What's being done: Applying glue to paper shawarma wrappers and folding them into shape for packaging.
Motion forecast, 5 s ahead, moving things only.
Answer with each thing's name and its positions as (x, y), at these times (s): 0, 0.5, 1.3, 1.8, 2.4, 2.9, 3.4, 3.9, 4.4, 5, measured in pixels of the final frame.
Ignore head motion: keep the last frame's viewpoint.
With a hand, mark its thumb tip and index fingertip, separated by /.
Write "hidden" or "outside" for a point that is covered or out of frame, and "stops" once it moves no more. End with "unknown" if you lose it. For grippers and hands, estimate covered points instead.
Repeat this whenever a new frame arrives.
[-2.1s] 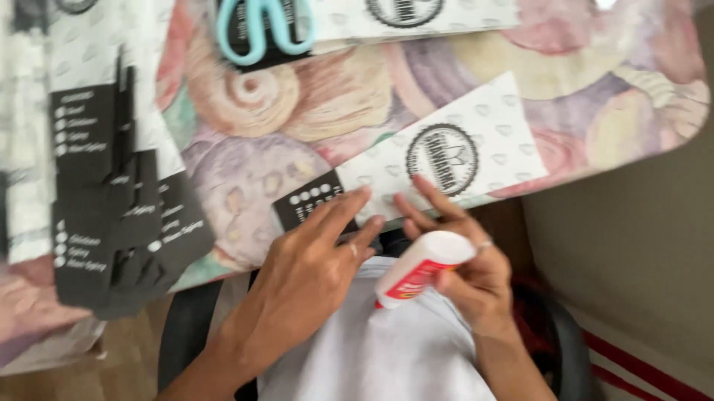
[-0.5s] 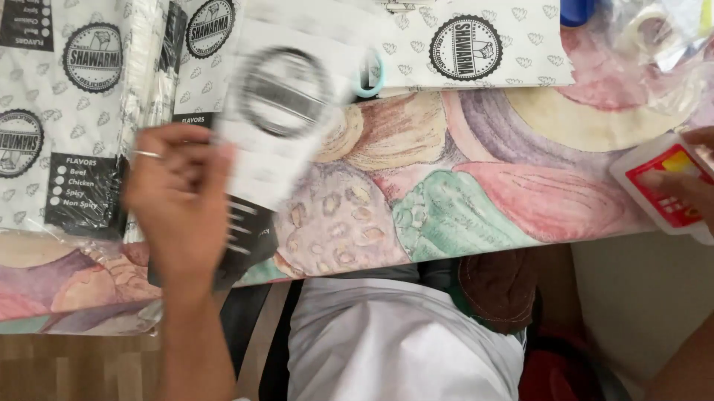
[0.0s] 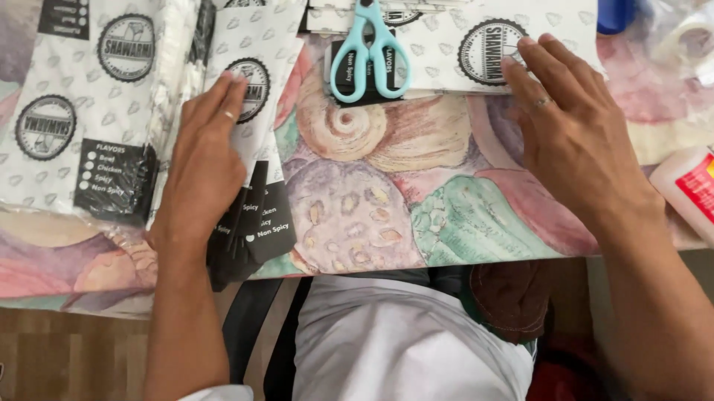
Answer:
white glue bottle with red cap: (689, 192) (689, 192) (689, 192) outside outside outside (676, 249) (454, 237) (529, 254) (630, 283)
printed paper shawarma wrapper: (245, 117) (252, 96) (235, 99) stops
printed paper shawarma wrapper: (457, 53) (463, 65) (486, 193) (490, 193) (496, 199) (493, 199) (489, 193) (487, 180) (474, 193) (487, 195)
left hand: (210, 155)/(241, 78) (229, 99)/(241, 40) (437, 228)/(439, 220) (437, 230)/(437, 218) (432, 201)/(421, 205) (427, 191)/(418, 192) (424, 180)/(415, 189) (419, 171)/(412, 187) (432, 218)/(436, 196) (429, 254)/(445, 222)
right hand: (517, 102)/(507, 59) (526, 94)/(489, 79) (555, 241)/(554, 232) (709, 233)/outside (713, 274)/outside (691, 261)/outside (638, 250)/(703, 254) (443, 243)/(487, 240) (531, 268)/(542, 195) (606, 299)/(633, 244)

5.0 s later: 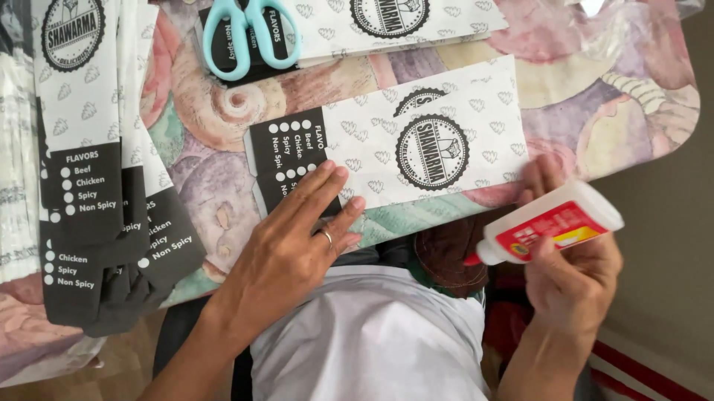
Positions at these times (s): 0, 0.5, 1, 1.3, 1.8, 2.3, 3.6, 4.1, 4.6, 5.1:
white glue bottle with red cap: (547, 226) (636, 177) (585, 156) (583, 140) (583, 140) (583, 140) (638, 164) (592, 164) (357, 196) (395, 241)
printed paper shawarma wrapper: (399, 163) (379, 196) (307, 157) (110, 92) (107, 74) (57, 67) stops
printed paper shawarma wrapper: (388, 102) (388, 102) (388, 102) (388, 102) (388, 131) (397, 131) (404, 147) (394, 144) (385, 132) (385, 146)
left hand: (357, 236)/(363, 199) (351, 267)/(323, 247) (241, 205)/(249, 191) (52, 107)/(49, 54) (71, 111)/(77, 9) (122, 86)/(166, 40) (322, 160)/(321, 155) (320, 148)/(310, 156) (321, 141)/(310, 154) (343, 190)/(348, 165)
right hand: (530, 244)/(547, 186) (634, 177)/(632, 146) (533, 159)/(537, 134) (482, 158)/(485, 134) (475, 159)/(456, 143) (463, 173)/(448, 152) (631, 167)/(671, 169) (590, 170)/(642, 150) (371, 206)/(418, 216) (431, 239)/(417, 193)

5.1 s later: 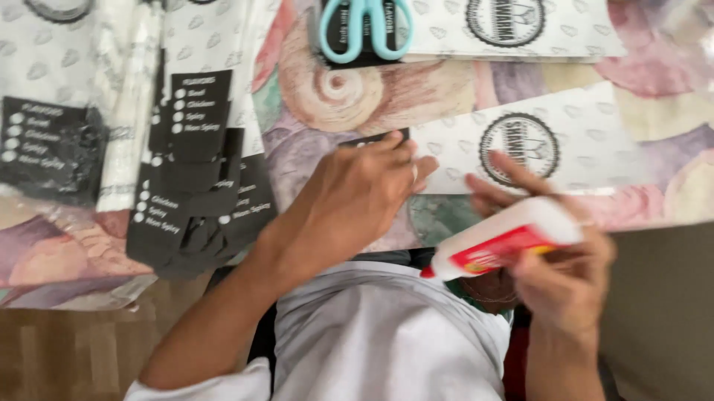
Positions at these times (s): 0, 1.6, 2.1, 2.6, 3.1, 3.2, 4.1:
white glue bottle with red cap: (502, 242) outside stops
printed paper shawarma wrapper: (485, 150) (260, 76) (221, 62) (223, 43) (236, 33) (235, 24) (196, 31)
printed paper shawarma wrapper: (469, 22) (469, 22) (464, 15) (492, 54) (503, 118) (501, 148) (488, 167)
left hand: (422, 186)/(432, 164) (220, 90)/(186, 86) (172, 100)/(213, 13) (189, 76)/outside (195, 23)/outside (187, 23)/outside (403, 207)/(415, 199)
right hand: (514, 250)/(503, 202) (710, 130)/outside (527, 58)/(502, 27) (567, 86)/(517, 80) (588, 141)/(553, 140) (581, 176)/(546, 170) (593, 216)/(590, 206)

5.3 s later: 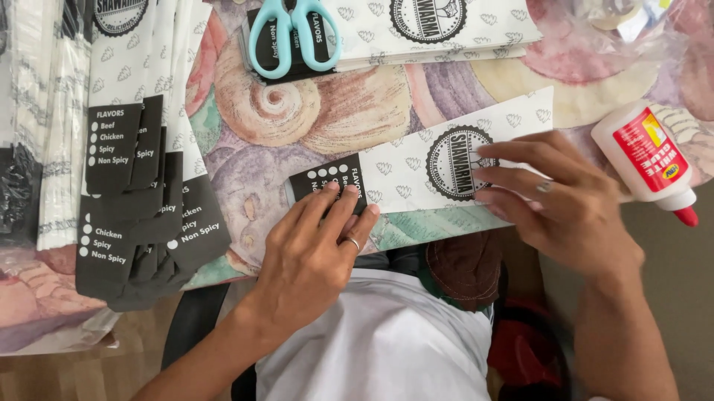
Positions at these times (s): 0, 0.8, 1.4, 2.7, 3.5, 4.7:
white glue bottle with red cap: (645, 156) (645, 156) (645, 156) (645, 156) (650, 203) (383, 219)
printed paper shawarma wrapper: (424, 173) (423, 170) (421, 167) (429, 168) (432, 171) (417, 159)
left hand: (349, 213)/(373, 209) (400, 177)/(416, 131) (402, 173)/(413, 127) (363, 217)/(363, 193) (343, 177)/(338, 181) (339, 160)/(336, 171)
right hand: (481, 195)/(477, 180) (456, 205)/(442, 135) (449, 197)/(460, 109) (637, 162)/(671, 116) (625, 219)/outside (402, 222)/(441, 208)

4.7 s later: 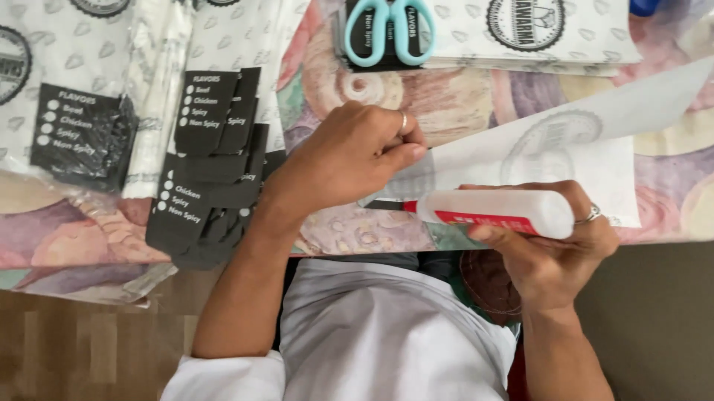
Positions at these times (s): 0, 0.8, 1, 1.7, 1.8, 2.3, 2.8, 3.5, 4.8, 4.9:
white glue bottle with red cap: (493, 212) (558, 253) (653, 269) (699, 237) (708, 231) outside stops
printed paper shawarma wrapper: (508, 162) (493, 176) (492, 176) (429, 161) (314, 71) (257, 37) (253, 31) (226, 29) stops
printed paper shawarma wrapper: (485, 25) (485, 25) (485, 25) (485, 25) (485, 25) (489, 31) (513, 101) (498, 180) stops
left hand: (418, 152)/(411, 163) (429, 243)/(431, 205) (429, 241)/(433, 204) (350, 163)/(360, 155) (249, 91)/(262, 55) (218, 59)/outside (219, 35)/(222, 4) (428, 213)/(447, 204) stops
right hand: (472, 222)/(513, 215) (545, 274)/(553, 219) (639, 283)/(661, 235) (639, 129)/(646, 113) (573, 101)/(574, 78) (564, 64)/(529, 63) (561, 148)/(537, 147) (582, 234)/(578, 226) (559, 227)/(562, 223) (561, 226)/(562, 222)

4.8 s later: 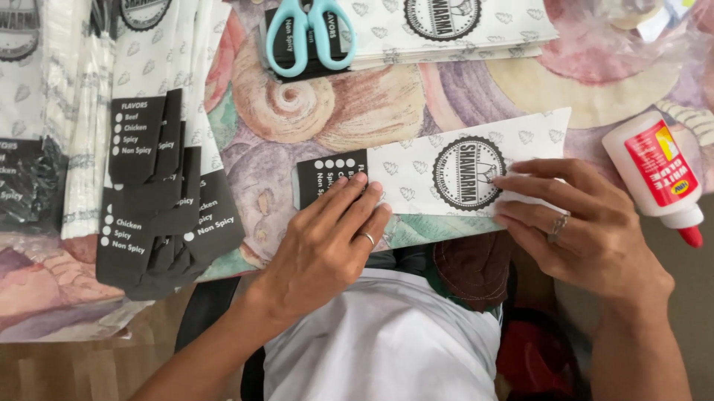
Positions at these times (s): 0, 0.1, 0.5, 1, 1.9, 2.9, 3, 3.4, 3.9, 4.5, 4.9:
white glue bottle with red cap: (655, 172) (655, 172) (655, 172) (655, 172) (655, 172) (655, 172) (655, 172) (662, 183) (675, 216) (641, 211) (419, 221)
printed paper shawarma wrapper: (433, 176) (431, 175) (435, 176) (443, 177) (425, 179) (435, 177) (436, 175) (433, 170) (439, 170) (441, 166) (434, 150)
left hand: (377, 213)/(384, 211) (373, 214)/(383, 209) (383, 211)/(381, 209) (433, 182)/(442, 146) (310, 204)/(315, 171) (410, 195)/(403, 140) (415, 202)/(407, 140) (409, 205)/(405, 191) (389, 174)/(386, 185) (390, 157)/(384, 158) (383, 140)/(362, 151)
right hand: (497, 214)/(498, 210) (499, 214)/(499, 209) (484, 212)/(503, 210) (482, 221)/(488, 135) (486, 220)/(487, 136) (520, 219)/(535, 103) (551, 184)/(584, 94) (631, 205)/(688, 146) (682, 233)/(713, 223) (621, 213)/(713, 175) (446, 218)/(532, 211)

